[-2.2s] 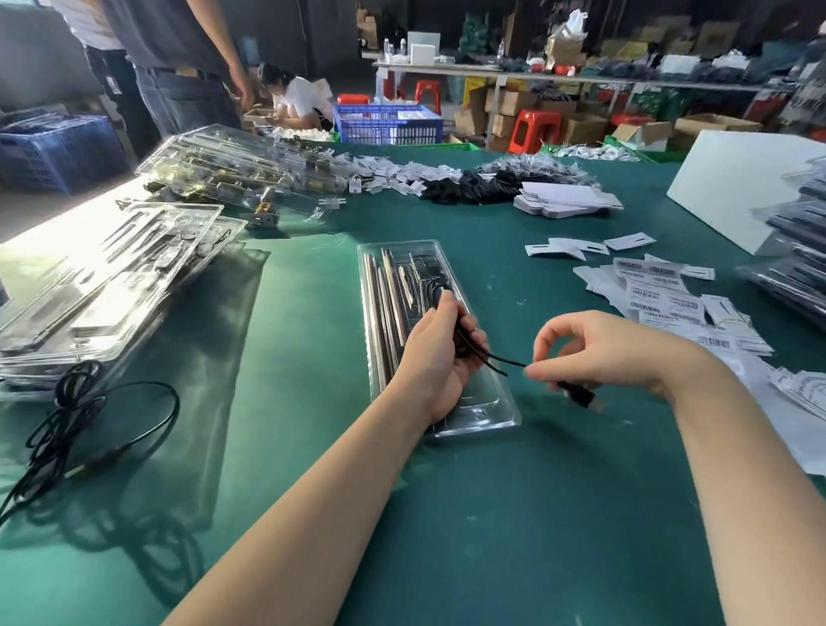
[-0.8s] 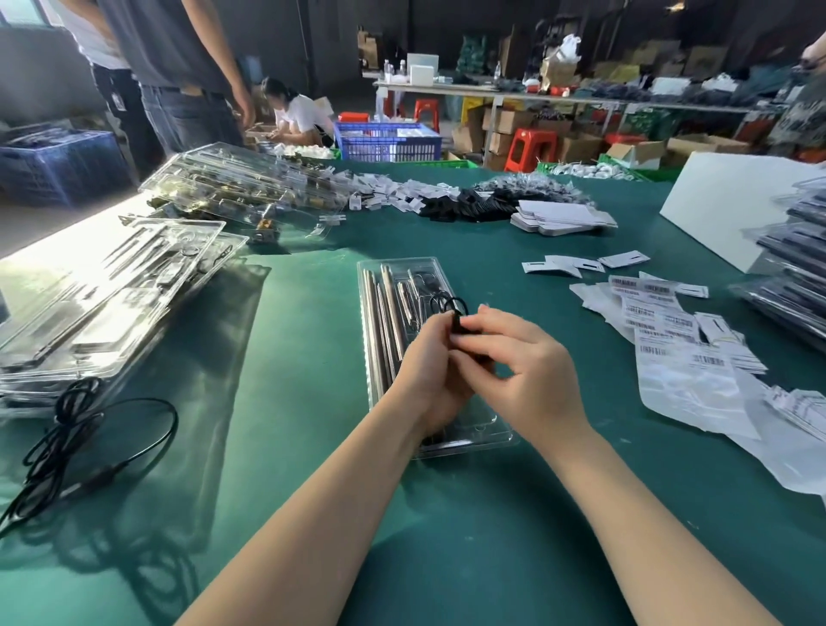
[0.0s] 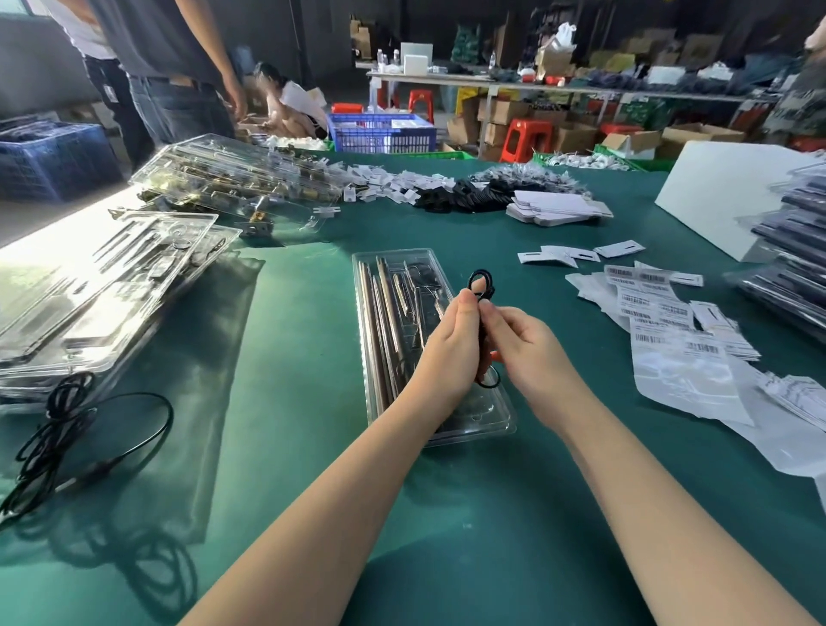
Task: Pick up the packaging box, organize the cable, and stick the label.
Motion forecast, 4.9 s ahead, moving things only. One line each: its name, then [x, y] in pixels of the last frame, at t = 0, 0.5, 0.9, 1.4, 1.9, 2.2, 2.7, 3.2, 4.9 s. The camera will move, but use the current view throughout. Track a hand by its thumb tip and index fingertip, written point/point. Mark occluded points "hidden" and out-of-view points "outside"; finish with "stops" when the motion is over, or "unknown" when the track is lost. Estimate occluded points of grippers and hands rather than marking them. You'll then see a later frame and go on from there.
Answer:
black USB cable: [484, 329] [553, 341] [552, 372] [490, 367] [489, 380] [489, 388] [488, 401] [480, 390] hidden
left hand: [467, 287]/[492, 278] [527, 424]/[491, 380] [497, 433]/[461, 426] [463, 382]/[441, 392] [445, 374]/[437, 385] [454, 386]/[441, 392] [482, 415]/[472, 352] [488, 419]/[482, 365] unknown
right hand: [479, 300]/[461, 335] [561, 317]/[540, 325] [550, 346]/[533, 363] [498, 342]/[485, 360] [463, 351]/[468, 368] [466, 366]/[467, 366] [465, 373]/[449, 384] [540, 370]/[532, 330] unknown

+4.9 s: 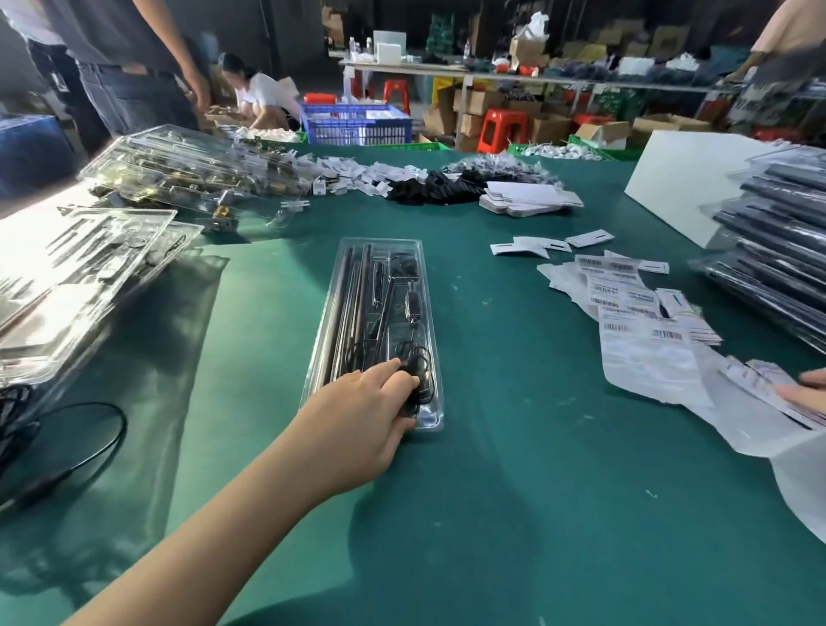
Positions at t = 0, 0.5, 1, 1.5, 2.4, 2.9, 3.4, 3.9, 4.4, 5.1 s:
black USB cable: hidden hidden hidden [413, 373] [420, 382] [406, 355] [405, 356] [406, 350] [404, 351] [421, 376]
small white paper card: hidden hidden hidden [468, 398] [469, 359] [450, 349] [460, 404] [423, 361] [466, 360] [458, 371]

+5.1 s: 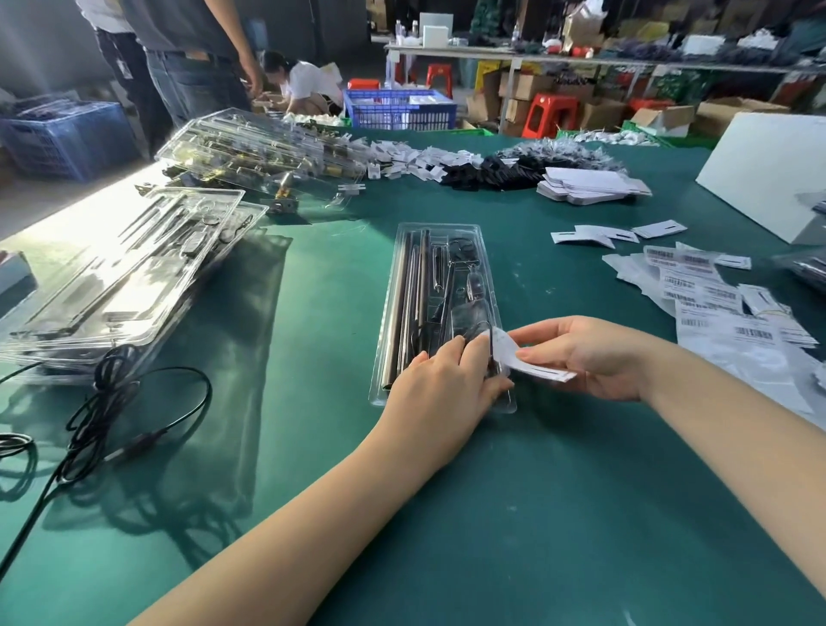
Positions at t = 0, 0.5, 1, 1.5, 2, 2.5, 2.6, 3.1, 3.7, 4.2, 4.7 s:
clear plastic blister pack with metal rods: [441, 312] [440, 313] [440, 313] [442, 311] [440, 311] [440, 313] [441, 312] [440, 310] [442, 315] [453, 277] [435, 300]
black USB cable: [490, 361] [490, 360] [500, 363] [498, 360] [502, 362] [505, 364] [504, 363] [488, 372] [520, 380] [504, 370] [484, 379]
small white paper card: [527, 359] [538, 343] [562, 376] [515, 335] [472, 326] [464, 321] [464, 319] [470, 331] [477, 339] [511, 317] [484, 330]
left hand: [506, 376]/[484, 339] [493, 364]/[480, 345] [491, 359]/[477, 343] [502, 367]/[478, 347] [498, 370]/[485, 336] [479, 352]/[477, 333] [478, 351]/[477, 330] [502, 395]/[484, 346] [511, 420]/[496, 378] [453, 332]/[438, 322] [452, 349]/[436, 342]
right hand: [512, 363]/[490, 352] [533, 351]/[514, 338] [558, 379]/[533, 378] [515, 338]/[502, 325] [494, 342]/[476, 322] [511, 383]/[531, 343] [503, 373]/[518, 337] [480, 365]/[470, 356] [475, 326]/[490, 333] [518, 289]/[520, 295] [495, 320]/[484, 313]

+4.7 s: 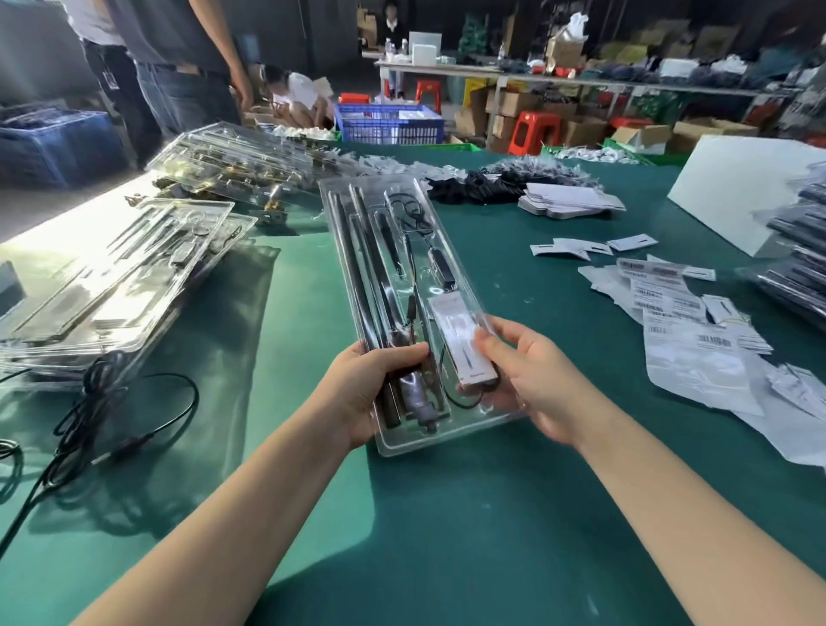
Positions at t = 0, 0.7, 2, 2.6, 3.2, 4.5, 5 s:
clear plastic blister pack with metal rods: [416, 310] [363, 278] [360, 317] [400, 374] [380, 371] stops
black USB cable: [462, 385] [446, 354] hidden [524, 369] hidden [531, 372] [505, 371]
small white paper card: [462, 338] [437, 307] hidden hidden hidden hidden [478, 388]
sheet of barcode stickers: [681, 329] [681, 329] [681, 329] [679, 329] [679, 336] [691, 357] [707, 373]
white barcode label: hidden hidden hidden hidden hidden [588, 259] [482, 335]
left hand: [432, 356]/[418, 350] [411, 333]/[398, 322] [451, 359]/[465, 343] [506, 380]/[527, 359] [617, 313]/[638, 300] [578, 237]/[590, 263] [495, 348]/[477, 346]
right hand: [473, 329]/[463, 323] [467, 368]/[477, 357] [537, 321]/[488, 312] [672, 344]/[722, 340] [684, 337]/[682, 332] [698, 376]/[751, 344] [484, 325]/[479, 350]

